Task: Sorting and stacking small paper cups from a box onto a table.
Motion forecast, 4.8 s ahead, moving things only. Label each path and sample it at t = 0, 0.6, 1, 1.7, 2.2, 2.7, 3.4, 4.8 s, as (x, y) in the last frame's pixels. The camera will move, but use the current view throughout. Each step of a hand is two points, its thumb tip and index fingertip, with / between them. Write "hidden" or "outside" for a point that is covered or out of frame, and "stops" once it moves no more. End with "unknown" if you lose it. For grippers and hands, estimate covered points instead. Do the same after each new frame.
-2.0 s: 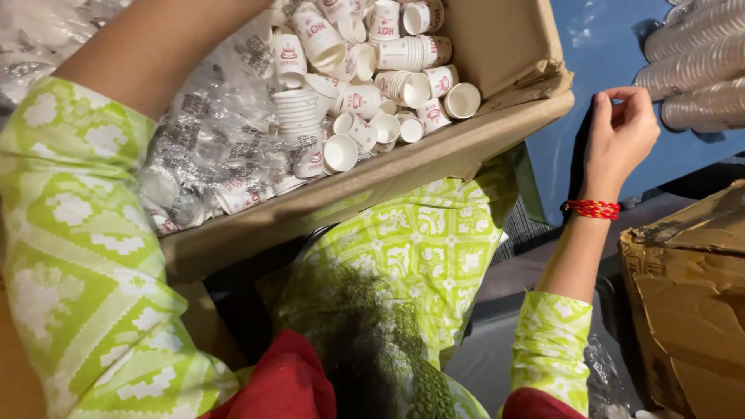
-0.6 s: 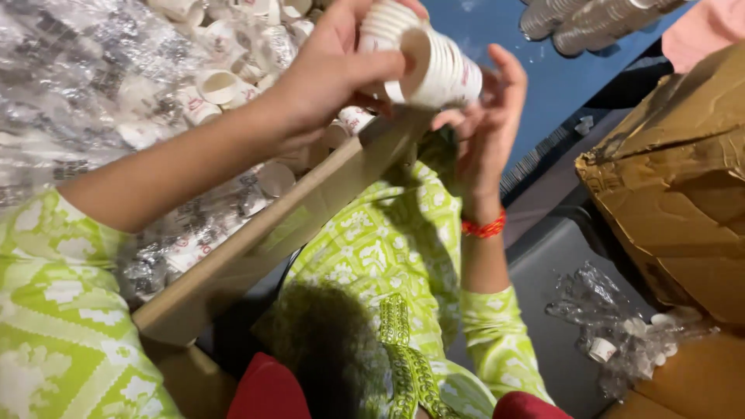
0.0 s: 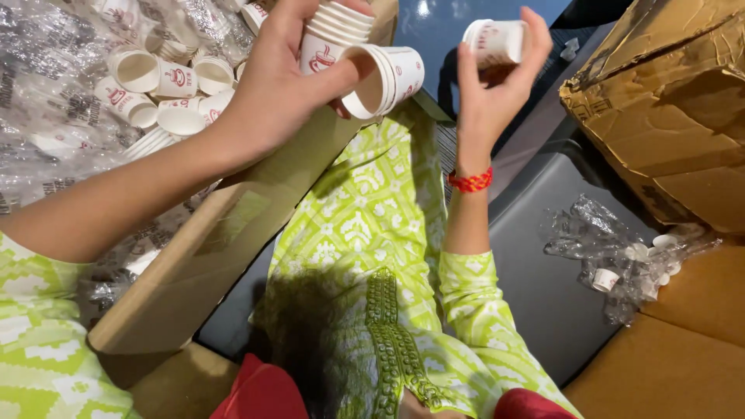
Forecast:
tall stack of white paper cups: (495, 43) (473, 41) (473, 41) (460, 43) (459, 46) (468, 41) (466, 37) (500, 36)
short stack of nested paper cups: (335, 37) (371, 81) (381, 113) (380, 116) (397, 104) (484, 28) hidden hidden
bunch of white paper cups with red print: hidden hidden hidden hidden hidden hidden (257, 140) (325, 124)
left hand: (357, 69)/(352, 17) (387, 128)/(389, 84) (394, 144)/(379, 81) (384, 148)/(377, 88) (366, 126)/(413, 56) unknown
right hand: (474, 51)/(517, 21) (385, 138)/(395, 91) (481, 23)/outside (441, 55)/(477, 10) (378, 136)/(409, 87) (438, 47)/(490, 25) (444, 56)/(486, 25) (473, 160)/(474, 78)

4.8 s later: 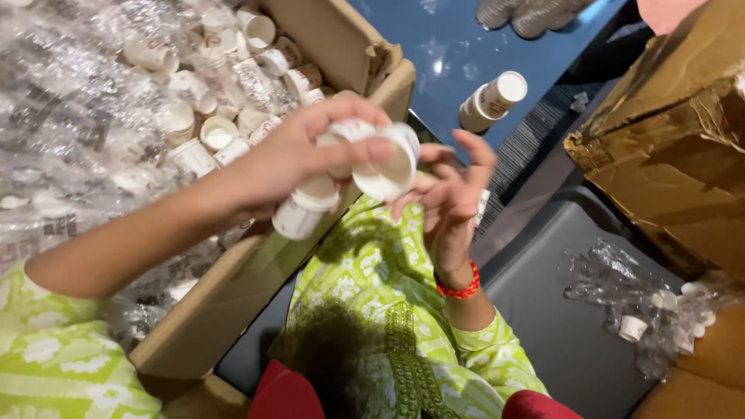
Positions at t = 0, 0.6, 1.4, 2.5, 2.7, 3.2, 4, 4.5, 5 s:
tall stack of white paper cups: (491, 101) (491, 101) (491, 101) (491, 101) (491, 101) (490, 76) (486, 90) stops
bunch of white paper cups with red print: (343, 175) (369, 234) (342, 230) (369, 206) (541, 74) (515, 57) (516, 60) (516, 60) hidden
handful of white paper cups with red print: hidden hidden hidden hidden hidden hidden (279, 136) (372, 176) (377, 199)
left hand: (368, 143)/(379, 118) (402, 195)/(411, 197) (386, 168)/(397, 167) (382, 149)/(400, 161) (376, 144)/(395, 163) (315, 64)/(327, 75) (270, 138)/(276, 127) (362, 195)/(379, 167) (389, 219)/(373, 202)
right hand: (470, 208)/(473, 136) (542, 95)/(583, 80) (377, 223)/(416, 188) (362, 231)/(385, 205) (507, 90)/(562, 84) (475, 82)/(549, 63) (453, 114)/(546, 92) (364, 219)/(412, 167) (494, 147)/(534, 131)

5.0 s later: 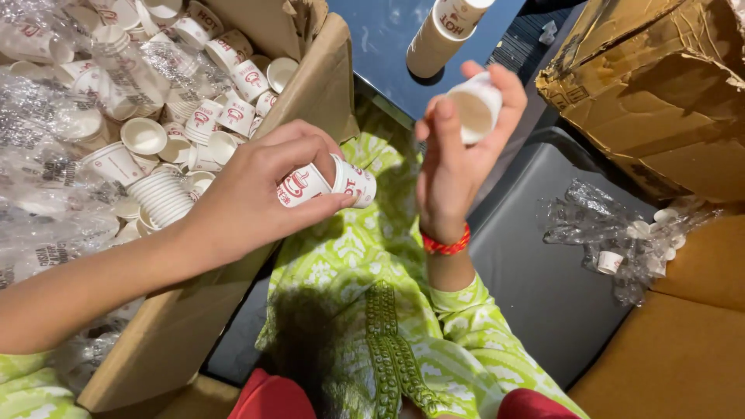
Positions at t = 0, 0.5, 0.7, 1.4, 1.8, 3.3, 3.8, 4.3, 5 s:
tall stack of white paper cups: (442, 35) (442, 35) (447, 23) (429, 33) (429, 33) (440, 12) (449, 21) stops
handful of white paper cups with red print: (324, 183) (321, 178) (318, 179) (290, 169) (300, 168) outside outside outside hidden
left hand: (344, 201)/(324, 185) (342, 187)/(321, 174) (339, 184)/(320, 172) (338, 174)/(314, 139) (346, 185)/(314, 113) (338, 197)/(340, 142) unknown
right hand: (449, 101)/(492, 76) outside (421, 16)/outside (377, 142)/(435, 103) outside (406, 19)/outside (412, 89)/(441, 52) (417, 144)/(432, 109) (537, 137)/(501, 94)

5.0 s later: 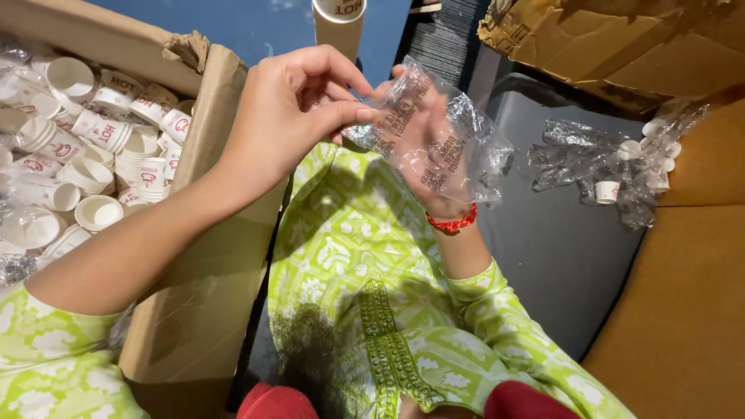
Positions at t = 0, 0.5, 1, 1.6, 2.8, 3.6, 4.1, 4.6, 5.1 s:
clear plastic sleeve: (433, 137) (416, 183) (412, 168) (475, 68) (283, 231) (412, 48) outside outside outside
left hand: (371, 111)/(366, 96) (365, 113)/(360, 110) (362, 110)/(353, 129) (351, 105)/(352, 123) (350, 201)/(346, 185) (322, 4)/(342, 32) outside outside outside
right hand: (436, 110)/(399, 75) (383, 121)/(394, 121) (376, 109)/(371, 100) (406, 98)/(390, 98) (363, 187)/(381, 166) (386, 71)/(380, 41) outside outside outside

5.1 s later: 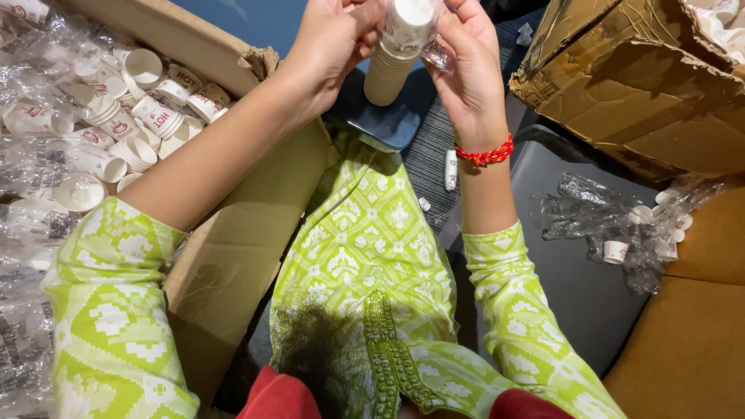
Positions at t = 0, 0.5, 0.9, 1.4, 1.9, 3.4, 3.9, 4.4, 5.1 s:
tall stack of white paper cups: (396, 54) (396, 54) (396, 54) (396, 54) (396, 54) (415, 85) (422, 84) (411, 89) (426, 85)
clear plastic sleeve: (416, 28) (406, 37) (404, 45) (394, 52) (397, 57) (418, 76) (433, 78) (420, 86) (435, 80)
left hand: (387, 5)/(385, 13) (371, 28)/(376, 12) (362, 46)/(373, 22) (353, 53)/(356, 33) (349, 76)/(354, 51) (383, 101)/(380, 77) (386, 90)/(387, 79) (386, 101)/(392, 79) (403, 89)/(414, 74)
right hand: (439, 9)/outside (424, 34)/(426, 18) (415, 53)/(418, 37) (407, 93)/(410, 78) (398, 96)/(405, 84) (428, 117)/(429, 118) (422, 118)/(424, 117) (422, 120)/(419, 120) (447, 106)/(447, 103)

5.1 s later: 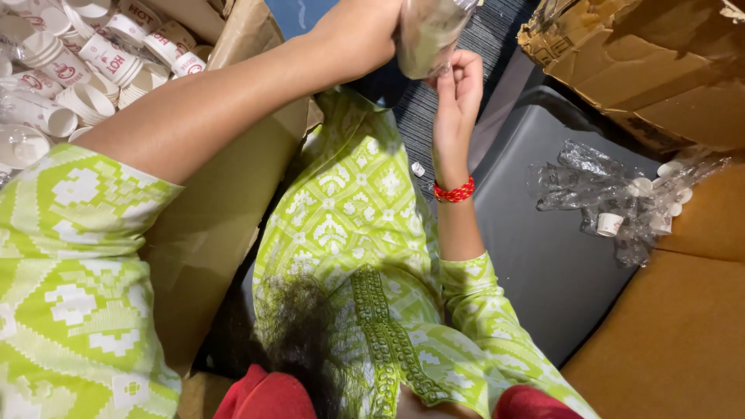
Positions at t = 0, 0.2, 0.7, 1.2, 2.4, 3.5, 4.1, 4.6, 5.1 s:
tall stack of white paper cups: (433, 33) (416, 107) (459, 90) (438, 86) outside outside outside outside outside
clear plastic sleeve: (434, 33) (416, 107) (455, 102) (438, 88) outside outside outside outside outside
left hand: (397, 43)/(410, 25) (458, 59)/(475, 30) (453, 146)/(485, 30) (431, 146)/(474, 15) outside outside outside outside outside
right hand: (447, 65)/(446, 62) (490, 67)/(496, 57) (521, 62)/(528, 55) (531, 58)/(540, 47) (385, 46)/(403, 6) outside outside outside outside

